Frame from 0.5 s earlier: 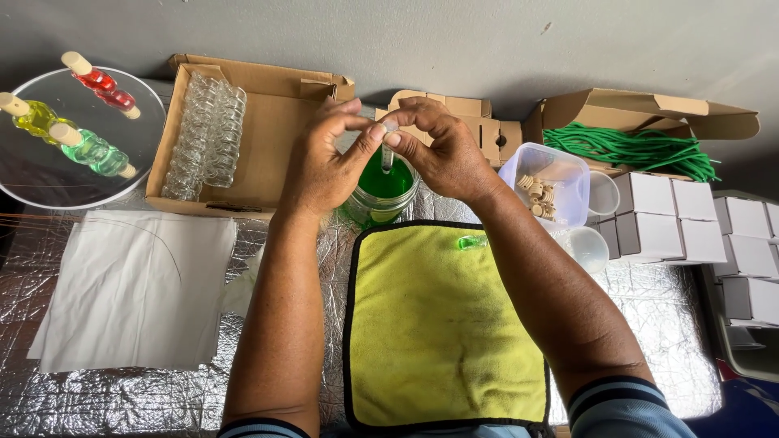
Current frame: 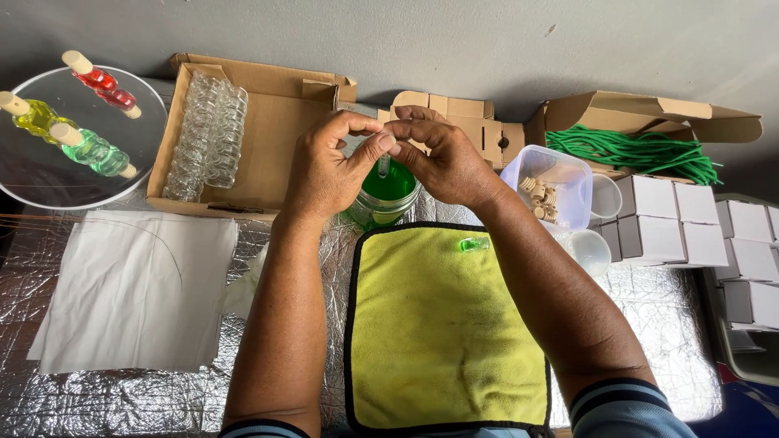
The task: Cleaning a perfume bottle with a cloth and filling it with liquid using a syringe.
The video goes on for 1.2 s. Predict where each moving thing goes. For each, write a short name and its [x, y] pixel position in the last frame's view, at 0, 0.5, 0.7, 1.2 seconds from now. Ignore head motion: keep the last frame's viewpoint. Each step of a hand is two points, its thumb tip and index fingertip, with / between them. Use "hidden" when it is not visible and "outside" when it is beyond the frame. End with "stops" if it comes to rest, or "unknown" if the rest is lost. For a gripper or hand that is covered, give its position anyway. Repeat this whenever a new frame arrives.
left hand: [395, 137]/[383, 128] [397, 140]/[376, 138] [399, 141]/[374, 140] [391, 138]/[374, 147]

